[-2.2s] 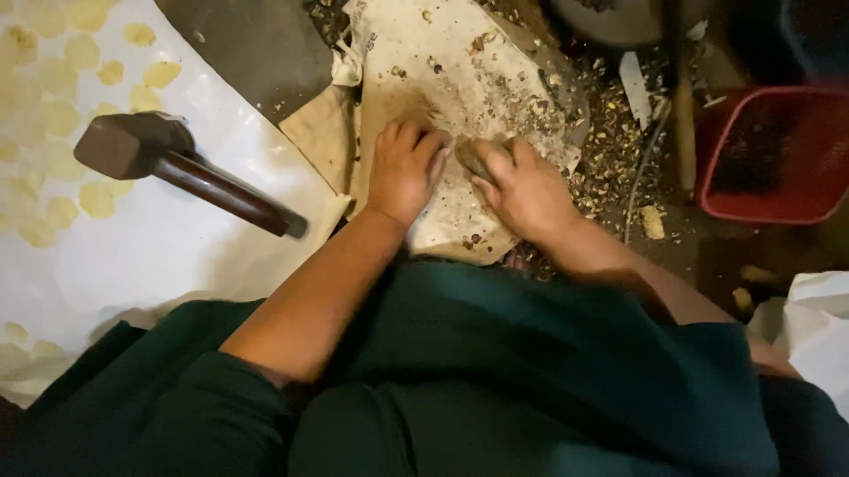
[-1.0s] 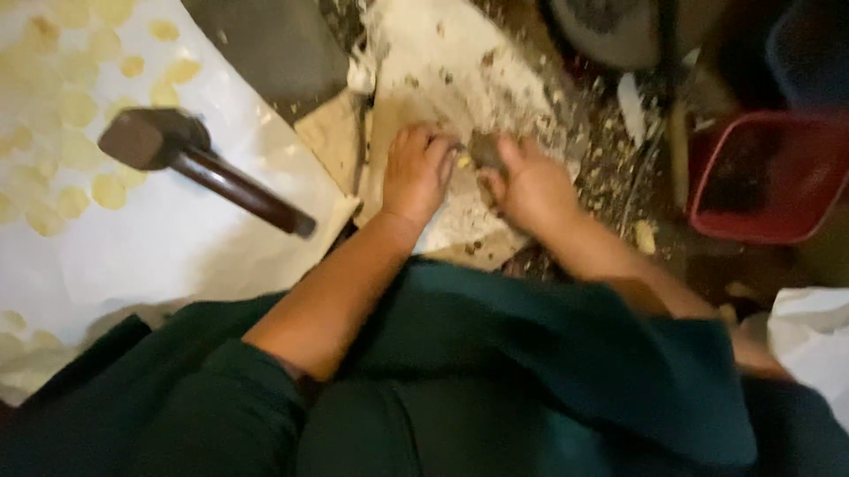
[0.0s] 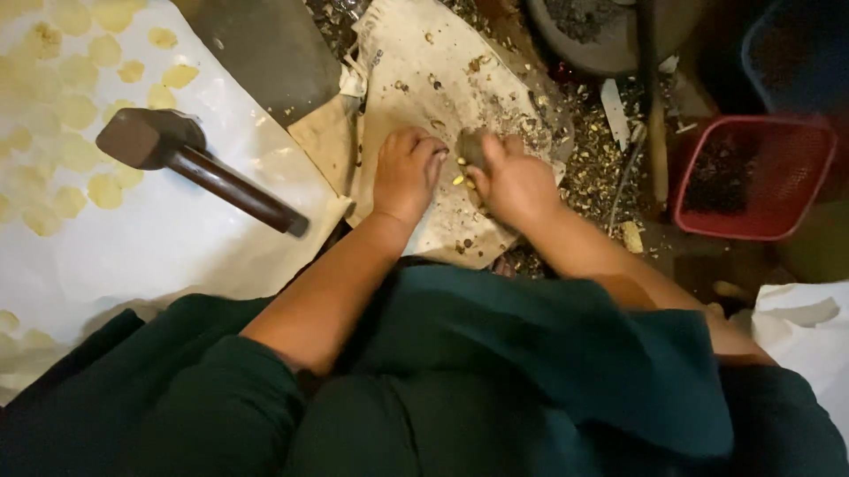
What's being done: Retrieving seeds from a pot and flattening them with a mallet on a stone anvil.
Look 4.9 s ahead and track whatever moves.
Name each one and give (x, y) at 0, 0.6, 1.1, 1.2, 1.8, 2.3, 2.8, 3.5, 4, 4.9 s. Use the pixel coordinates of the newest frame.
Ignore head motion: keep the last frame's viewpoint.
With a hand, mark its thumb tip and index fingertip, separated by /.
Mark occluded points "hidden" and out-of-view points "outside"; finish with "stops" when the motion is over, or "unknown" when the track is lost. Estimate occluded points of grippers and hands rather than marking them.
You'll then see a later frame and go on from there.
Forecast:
round grey stone: (474, 148) (479, 152) (483, 170) (496, 159) (486, 148) (463, 149) (475, 151) (464, 158) (476, 160) (480, 160)
right hand: (473, 171)/(486, 133) (475, 174)/(482, 136) (483, 186)/(473, 150) (485, 181)/(491, 145) (482, 163)/(499, 127) (468, 168)/(471, 129) (472, 167)/(488, 127) (465, 173)/(473, 132) (468, 182)/(471, 148) (467, 178)/(485, 146)

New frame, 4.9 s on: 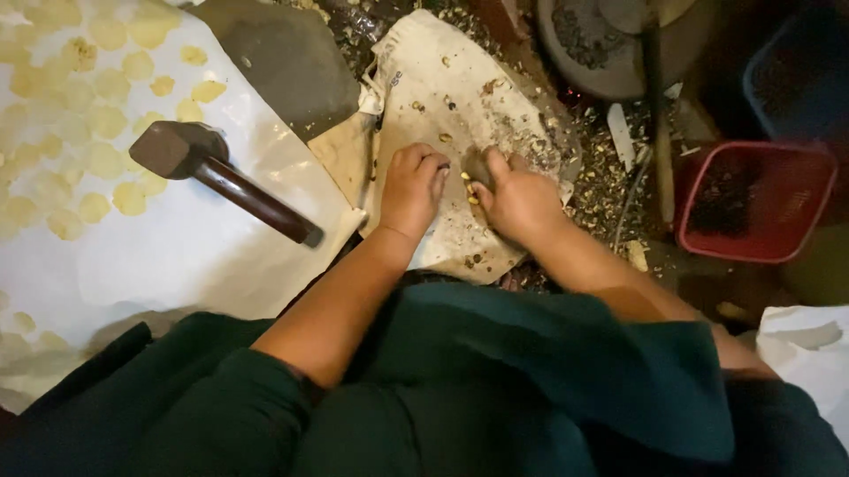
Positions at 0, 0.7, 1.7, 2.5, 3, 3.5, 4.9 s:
round grey stone: (491, 168) (495, 155) (474, 154) (480, 148) (519, 139) (521, 130) (521, 130)
handful of yellow seeds: (470, 189) (470, 189) (470, 189) (470, 189) (470, 189) (470, 189) (444, 173)
left hand: (447, 173)/(449, 161) (442, 172)/(447, 154) (433, 179)/(447, 159) (440, 185)/(438, 142) (435, 184)/(436, 149) (447, 195)/(459, 181) (439, 145)/(455, 154)
right hand: (479, 186)/(498, 155) (488, 167)/(508, 126) (476, 175)/(488, 143) (472, 169)/(494, 134) (517, 179)/(521, 131) (507, 217)/(505, 193) (487, 204)/(491, 196)

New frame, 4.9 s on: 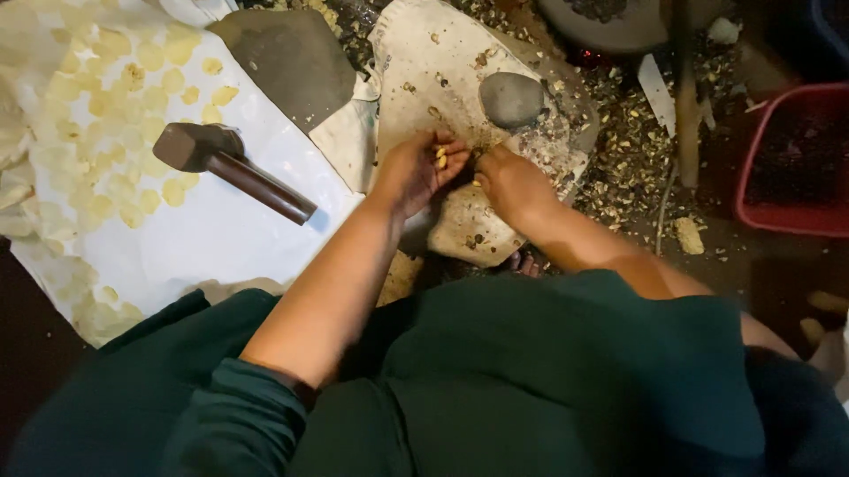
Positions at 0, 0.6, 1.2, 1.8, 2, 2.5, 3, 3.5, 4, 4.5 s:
handful of yellow seeds: (440, 158) (408, 140) hidden hidden hidden (440, 159) (458, 172) (466, 177) (456, 181) (471, 182)
left hand: (432, 132)/(451, 138) (410, 126)/(428, 123) (417, 148)/(420, 140) (458, 166)/(467, 154) (455, 170)/(461, 159) (428, 133)/(450, 136) (441, 144)/(469, 142) (456, 155)/(486, 149) (451, 158)/(476, 153) (467, 157)/(489, 155)
right hand: (481, 182)/(485, 174) (521, 161)/(511, 154) (494, 166)/(503, 159) (492, 199)/(489, 184) (485, 214)/(480, 199) (492, 173)/(496, 165) (478, 180)/(474, 161) (491, 171)/(487, 161) (501, 160)/(494, 156) (512, 157)/(506, 152)

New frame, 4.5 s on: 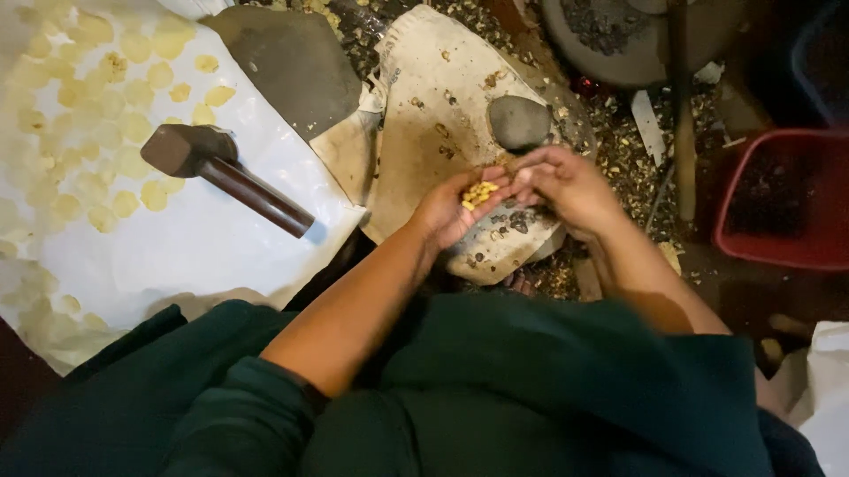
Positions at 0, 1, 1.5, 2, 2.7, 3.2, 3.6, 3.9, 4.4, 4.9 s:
dark square-headed mallet: (212, 168) (216, 161) (157, 73) (198, 86) (232, 142) (129, 102) (184, 111) (210, 117) (150, 126) (181, 113)
handful of yellow seeds: (478, 195) hidden hidden hidden hidden hidden hidden hidden (58, 197) (58, 197)
left hand: (478, 170)/(499, 171) (212, 130)/(219, 115) (267, 127)/(267, 126) (177, 163)/(172, 148) (192, 161)/(167, 135) (181, 154)/(163, 140) (173, 153)/(150, 140) (175, 154)/(164, 142) (211, 146)/(188, 114) (165, 157)/(149, 153)
right hand: (525, 177)/(518, 170) (275, 185)/(299, 156) (261, 93)/(287, 86) (270, 114)/(300, 98) (293, 152)/(310, 110) (218, 100)/(232, 73) (253, 120)/(273, 93) (278, 121)/(291, 96) (253, 125)/(255, 94) (257, 135)/(276, 102)

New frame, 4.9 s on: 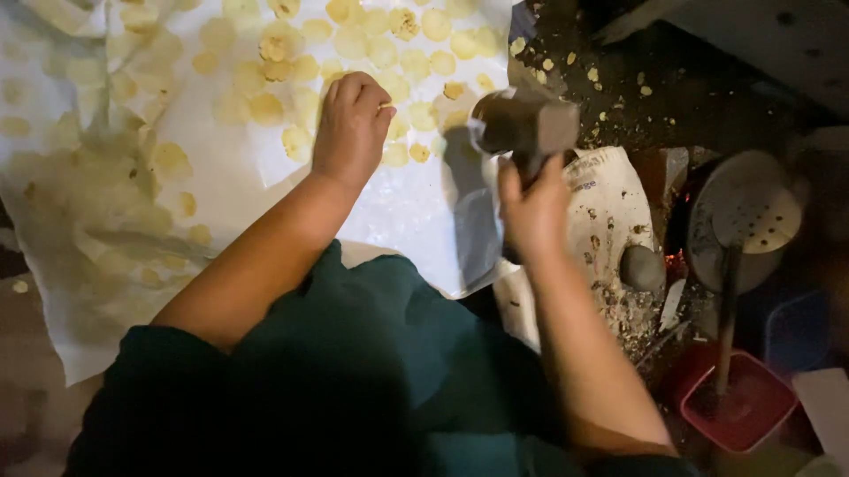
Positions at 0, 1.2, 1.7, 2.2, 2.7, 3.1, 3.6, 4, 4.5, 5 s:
dark square-headed mallet: (528, 148) (543, 139) (514, 166) (480, 186) (505, 162) (453, 189) (499, 150) (485, 170) (447, 203) (446, 191)
left hand: (391, 113)/(387, 101) (384, 107)/(386, 93) (382, 105)/(386, 94) (398, 122)/(402, 111) (418, 177)/(425, 170) (390, 142)/(395, 127) (376, 106)/(373, 101) (402, 154)/(401, 148) (387, 135)/(387, 115) (377, 115)/(381, 106)
right hand: (493, 170)/(515, 155) (513, 163)/(525, 165) (485, 183)/(508, 182) (479, 201)/(504, 181) (490, 181)/(511, 176) (449, 207)/(471, 190) (473, 181)/(490, 171) (470, 186)/(489, 174) (446, 215)/(470, 194) (443, 199)/(465, 189)

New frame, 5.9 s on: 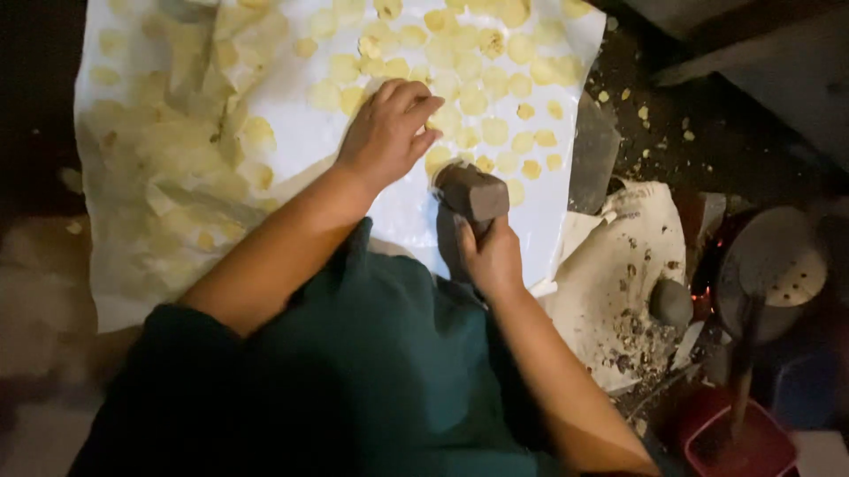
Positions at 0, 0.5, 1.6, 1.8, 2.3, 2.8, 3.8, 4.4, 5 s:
dark square-headed mallet: (474, 209) (469, 204) (473, 177) (506, 171) (562, 168) (439, 186) (411, 177) (426, 159) (582, 87)
left hand: (434, 128)/(435, 96) (425, 115)/(422, 106) (399, 110)/(410, 97) (362, 104)/(368, 90) (404, 162)/(411, 129) (366, 138)/(366, 117) (347, 152)/(346, 139) (324, 137)/(326, 116) (348, 152)/(345, 146)
right hand: (461, 213)/(488, 196) (462, 215)/(484, 201) (460, 198)/(474, 188) (479, 188)/(492, 178) (520, 183)/(525, 177) (436, 206)/(458, 178) (427, 199)/(434, 170) (416, 177)/(434, 156) (428, 174)/(448, 161)

